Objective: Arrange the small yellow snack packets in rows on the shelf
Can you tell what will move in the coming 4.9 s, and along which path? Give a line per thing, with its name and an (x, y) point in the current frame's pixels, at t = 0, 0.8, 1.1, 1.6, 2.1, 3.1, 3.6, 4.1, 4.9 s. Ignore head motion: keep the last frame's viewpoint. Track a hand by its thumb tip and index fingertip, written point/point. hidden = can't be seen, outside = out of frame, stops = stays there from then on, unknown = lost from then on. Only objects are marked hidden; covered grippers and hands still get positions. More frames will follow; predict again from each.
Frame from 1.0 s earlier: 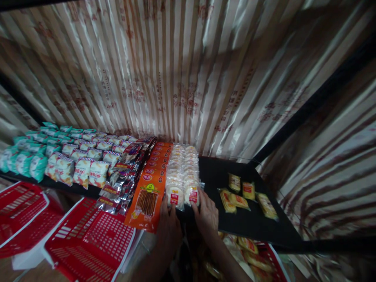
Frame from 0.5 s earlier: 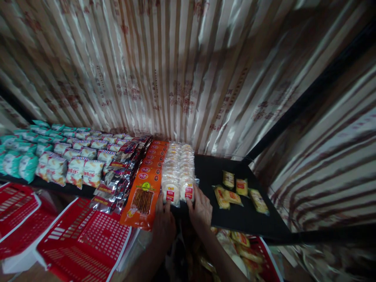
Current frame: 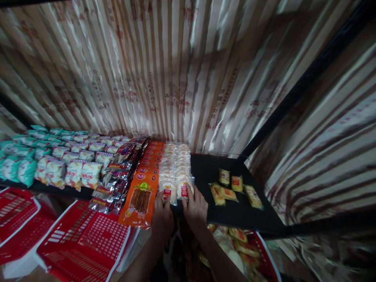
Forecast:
white rice cracker packet with red label: hidden hidden (225, 248) (226, 258) (230, 250) (198, 244) (193, 208) (187, 197) (186, 194)
left hand: (167, 207)/(171, 196) (216, 276)/(225, 270) (223, 281)/(231, 272) (223, 281)/outside (213, 247)/(212, 238) (191, 237)/(193, 238) (182, 227)/(184, 213) (172, 213)/(173, 200) (169, 209)/(170, 197)
right hand: (185, 197)/(188, 186) (231, 265)/(231, 247) (233, 271)/(236, 247) (252, 269)/(257, 259) (232, 252)/(231, 236) (204, 242)/(204, 231) (198, 210)/(199, 205) (192, 199)/(193, 195) (187, 208)/(186, 200)

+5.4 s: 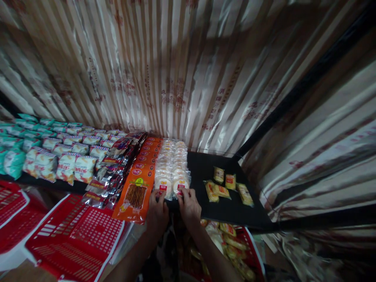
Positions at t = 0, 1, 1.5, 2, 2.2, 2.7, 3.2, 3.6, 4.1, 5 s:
white rice cracker packet with red label: hidden hidden (211, 246) (210, 243) (210, 244) (210, 238) (203, 250) (190, 232) (187, 207) (182, 193)
left hand: (162, 203)/(166, 192) (189, 250)/(196, 242) (206, 268)/(207, 245) (207, 253)/(207, 246) (208, 252)/(207, 249) (197, 242)/(198, 237) (195, 252)/(206, 250) (179, 228)/(181, 225) (172, 213)/(172, 203) (169, 203)/(165, 189)
right hand: (181, 196)/(179, 190) (202, 233)/(194, 225) unknown

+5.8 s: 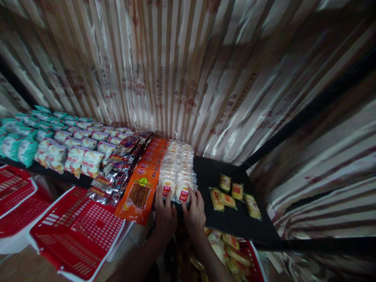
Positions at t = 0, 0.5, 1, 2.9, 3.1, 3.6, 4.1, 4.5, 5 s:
left hand: (172, 205)/(171, 191) (183, 197)/(173, 183) (180, 194)/(173, 180) (178, 195)/(173, 179) (178, 195)/(173, 179) (201, 261)/(211, 258) (210, 268)/(212, 248) (216, 263)/(216, 246) (204, 257)/(207, 252)
right hand: (184, 200)/(190, 189) (190, 205)/(189, 196) (192, 184)/(195, 180) (206, 159)/(200, 155) (216, 182)/(211, 175) (228, 265)/(226, 260) (215, 267)/(206, 247) (213, 263)/(213, 250) (225, 261)/(219, 251)

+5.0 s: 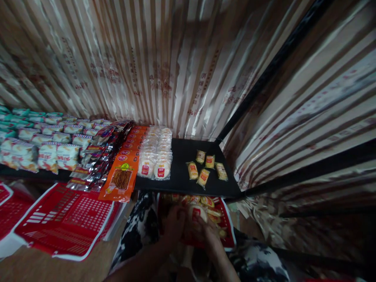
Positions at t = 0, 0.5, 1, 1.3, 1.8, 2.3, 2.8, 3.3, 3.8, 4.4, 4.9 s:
white rice cracker packet with red label: (197, 214) (189, 215) (185, 235) (175, 221) (167, 196) (159, 184) (161, 176) (163, 173) stops
left hand: (183, 215)/(186, 211) (180, 219)/(181, 212) (177, 223)/(186, 224) (171, 214)/(180, 204) (159, 204)/(159, 189) (154, 191)/(154, 177) (156, 189)/(155, 176) (152, 186)/(154, 175) (155, 188)/(159, 177) (176, 220)/(183, 213) unknown
right hand: (198, 214)/(196, 209) (194, 214)/(192, 205) (186, 233)/(182, 233) (179, 219)/(175, 218) (171, 197)/(173, 193) (164, 186)/(166, 186) (166, 179)/(167, 178) (168, 176)/(169, 175) (167, 175)/(171, 170) (194, 214)/(194, 210) unknown

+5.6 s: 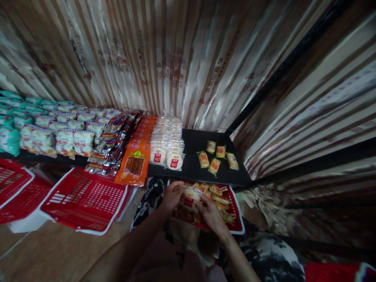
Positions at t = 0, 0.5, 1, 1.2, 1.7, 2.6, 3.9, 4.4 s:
white rice cracker packet with red label: (191, 197) (180, 194) (164, 174) (158, 168) (156, 162) (159, 161) (162, 156) (160, 156)
left hand: (181, 190)/(184, 185) (171, 195)/(173, 193) (158, 179)/(155, 168) (157, 176)/(152, 162) (153, 168)/(151, 157) (157, 166)/(157, 158) (174, 161)/(164, 150) (174, 161)/(165, 150)
right hand: (195, 201)/(193, 199) (185, 195)/(184, 191) (168, 177)/(169, 175) (164, 171)/(165, 169) (166, 167)/(165, 164) (176, 165)/(186, 155) (173, 142)/(173, 136) (165, 141)/(165, 134)

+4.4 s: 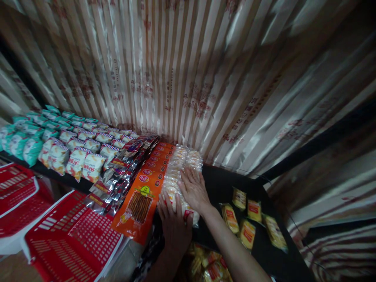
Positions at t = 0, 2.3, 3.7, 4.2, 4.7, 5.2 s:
right hand: (179, 183)/(180, 172) (219, 170)/(207, 164) (170, 168)/(172, 159) (172, 160)/(175, 155) (190, 160)/(189, 154) (211, 213)/(212, 202)

